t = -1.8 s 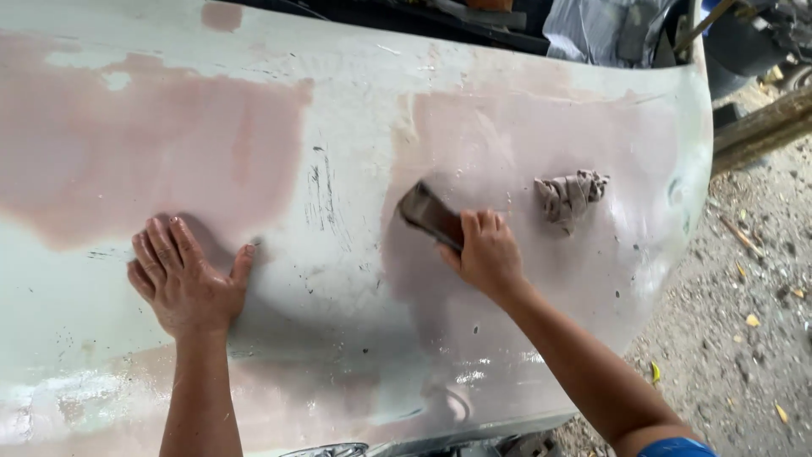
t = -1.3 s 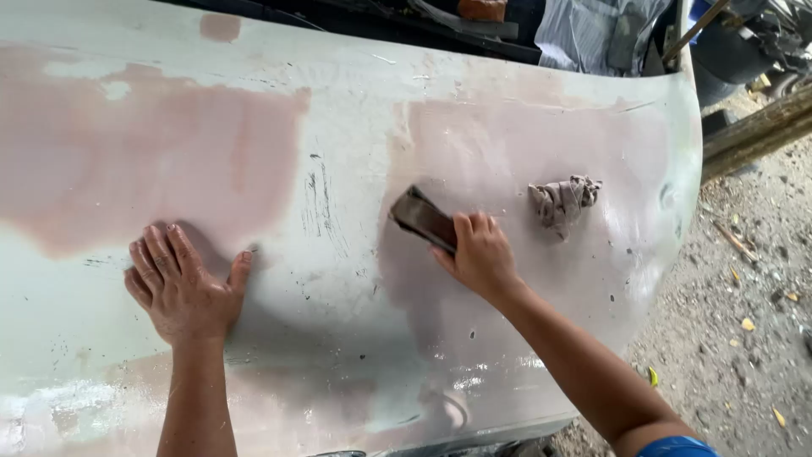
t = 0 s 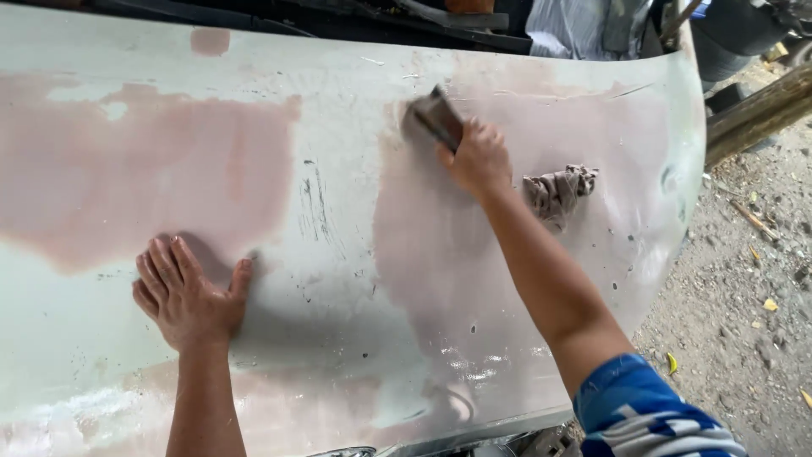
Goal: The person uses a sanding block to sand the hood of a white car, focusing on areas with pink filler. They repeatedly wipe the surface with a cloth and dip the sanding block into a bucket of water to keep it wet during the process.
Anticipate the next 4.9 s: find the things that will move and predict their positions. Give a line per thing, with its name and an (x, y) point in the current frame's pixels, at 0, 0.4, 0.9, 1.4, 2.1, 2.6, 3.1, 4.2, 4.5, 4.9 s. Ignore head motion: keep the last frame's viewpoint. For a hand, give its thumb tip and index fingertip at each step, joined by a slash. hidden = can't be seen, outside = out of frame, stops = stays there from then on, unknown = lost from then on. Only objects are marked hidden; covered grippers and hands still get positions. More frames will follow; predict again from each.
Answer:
dark sanding block with sandpaper: (448, 128) (447, 118) (417, 120) (430, 125) (440, 197) (437, 208) (345, 226) (519, 248) stops
left hand: (246, 261)/(170, 237) (245, 260)/(170, 238) (246, 261)/(169, 237) (245, 264)/(169, 238) (244, 258)/(169, 234) (239, 264)/(164, 240) (234, 268)/(159, 243) (389, 268)/(326, 232) (474, 293)/(443, 246) (443, 205)/(399, 156)
right hand: (441, 161)/(470, 141) (441, 147)/(471, 127) (414, 161)/(436, 133) (424, 156)/(454, 135) (437, 208)/(463, 181) (436, 220)/(460, 191) (359, 245)/(386, 207) (509, 268)/(538, 251) stops

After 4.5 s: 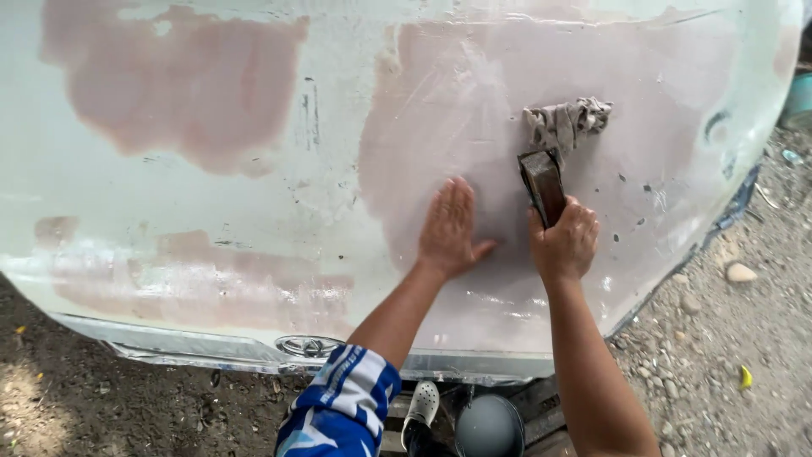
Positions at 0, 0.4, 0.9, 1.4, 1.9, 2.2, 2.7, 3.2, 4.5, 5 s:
dark sanding block with sandpaper: (546, 193) (543, 196) (546, 198) (542, 201) (544, 202) (524, 206) (368, 200) (365, 230) (376, 147) (372, 157)
crumpled grey cloth: (566, 123) (566, 123) (566, 123) (566, 123) (566, 123) (566, 123) (566, 123) (537, 139) (526, 209) (520, 210)
left hand: (487, 237)/(456, 184) (461, 142)/(421, 91) (365, 134)/(307, 101) (503, 172)/(478, 124) (380, 182)/(332, 150) (408, 251)/(370, 214) (404, 209)/(377, 185) (362, 246)/(362, 210) (382, 168)/(377, 124) (380, 177)/(377, 129)
right hand: (529, 212)/(567, 200) (529, 217)/(567, 204) (531, 220)/(569, 206) (529, 219)/(565, 208) (531, 220)/(564, 207) (513, 233)/(540, 214) (412, 196)/(403, 188) (516, 139)/(536, 121) (506, 211)/(528, 200) (506, 214)/(530, 199)

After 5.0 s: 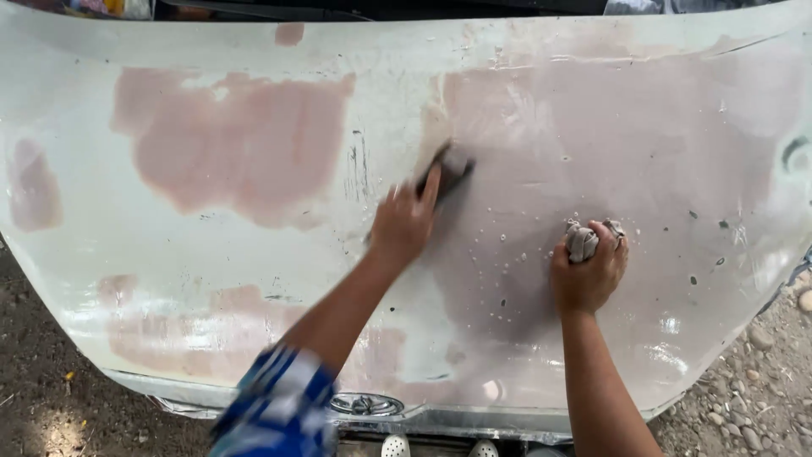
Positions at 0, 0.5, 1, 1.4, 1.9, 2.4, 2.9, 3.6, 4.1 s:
dark sanding block with sandpaper: (426, 192) (435, 181) (454, 162) (478, 107) (489, 107) (496, 112) (487, 113) (467, 200) (459, 197)
crumpled grey cloth: (590, 240) (595, 238) (598, 235) (603, 233) stops
left hand: (435, 210)/(430, 165) (439, 203)/(439, 158) (460, 184)/(459, 140) (490, 133)/(485, 88) (497, 132)/(495, 87) (503, 138)/(504, 93) (497, 139)/(498, 91) (475, 205)/(479, 161) (469, 207)/(474, 161)

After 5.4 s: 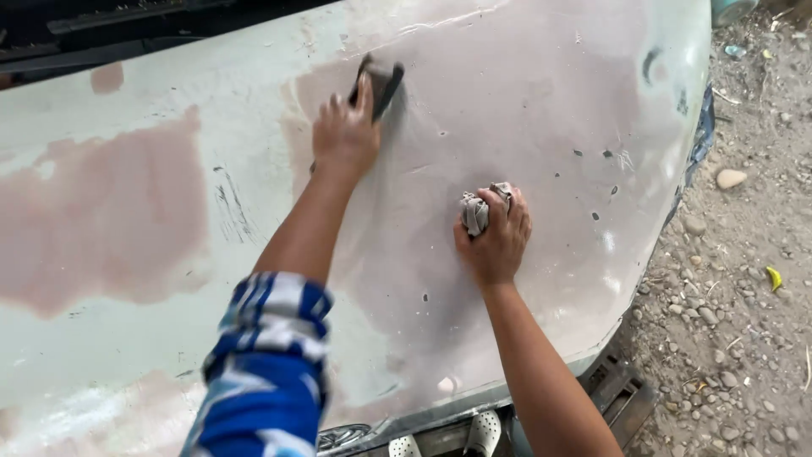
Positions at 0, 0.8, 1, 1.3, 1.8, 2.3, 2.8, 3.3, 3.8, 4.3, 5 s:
dark sanding block with sandpaper: (360, 112) (361, 229) (370, 122) (352, 231) (358, 242) (370, 246) (381, 273) (379, 276) (370, 284) (390, 286) (367, 186)
crumpled grey cloth: (483, 208) (487, 209) (481, 216) (481, 211) (479, 214) (475, 217) (473, 226) (468, 231) (466, 231) (461, 235) (461, 240)
left hand: (378, 141)/(363, 90) (373, 243)/(372, 201) (385, 144)/(372, 97) (364, 240)/(365, 203) (366, 250)/(368, 215) (376, 242)/(380, 211) (391, 270)/(391, 239) (389, 276)/(389, 243) (381, 285)/(372, 252) (395, 280)/(388, 248) (379, 197)/(365, 162)
right hand: (466, 221)/(485, 196) (466, 224)/(485, 198) (463, 225)/(482, 200) (464, 225)/(481, 201) (459, 225)/(478, 200) (455, 230)/(473, 205) (453, 235)/(469, 212) (450, 240)/(464, 218) (448, 242)/(460, 219) stops

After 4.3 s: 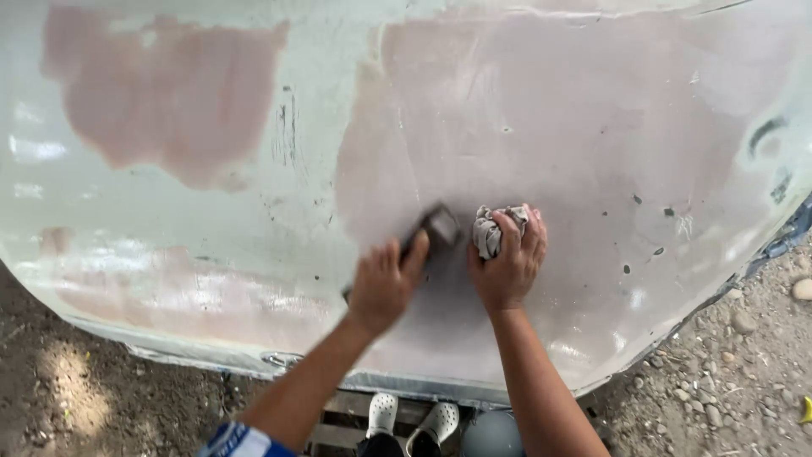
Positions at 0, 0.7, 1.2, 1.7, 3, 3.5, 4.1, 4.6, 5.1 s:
dark sanding block with sandpaper: (407, 254) (420, 145) (429, 136) (430, 146) (397, 228) (407, 260) (411, 277) (406, 275) (476, 260)
crumpled grey cloth: (497, 230) (495, 235) (488, 239) (483, 242) (565, 310) outside outside (624, 425) (566, 214)
left hand: (414, 250)/(418, 217) (428, 161)/(426, 119) (437, 155)/(438, 109) (438, 161)/(440, 113) (409, 242)/(399, 205) (420, 273)/(411, 237) (418, 289)/(420, 261) (413, 288)/(411, 261) (479, 265)/(485, 233)
right hand: (479, 233)/(500, 211) (477, 231)/(498, 214) (474, 238)/(493, 217) (470, 241)/(487, 218) (550, 314)/(572, 303) outside outside (633, 422)/(653, 402) (552, 217)/(563, 196)

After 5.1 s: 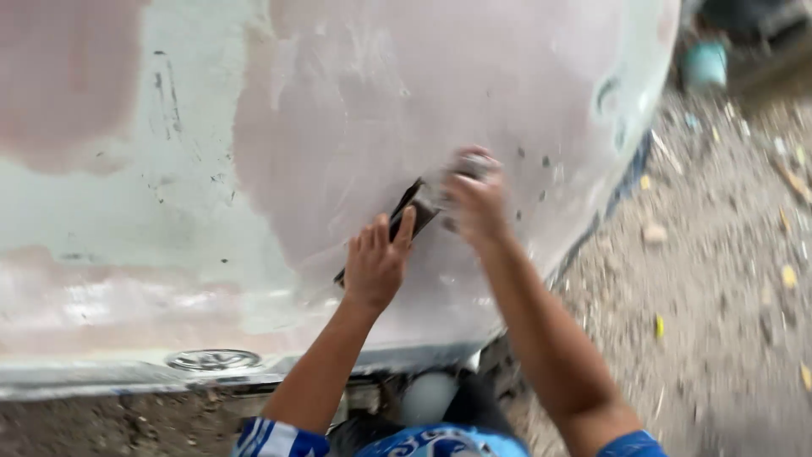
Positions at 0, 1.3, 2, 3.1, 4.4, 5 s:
dark sanding block with sandpaper: (391, 231) (269, 109) (335, 227) (286, 207) (317, 231) (300, 214)
crumpled grey cloth: (464, 175) (478, 71) (482, 75) (488, 83) (455, 91) (457, 93)
left hand: (395, 235)/(396, 203) (298, 122)/(256, 86) (345, 224)/(313, 195) (305, 206)/(264, 184) (326, 219)/(277, 198) (325, 216)/(285, 188)
right hand: (453, 179)/(460, 159) (469, 85)/(472, 64) (475, 86)/(475, 63) (478, 97)/(482, 62) (453, 104)/(453, 85) (452, 104)/(453, 85)

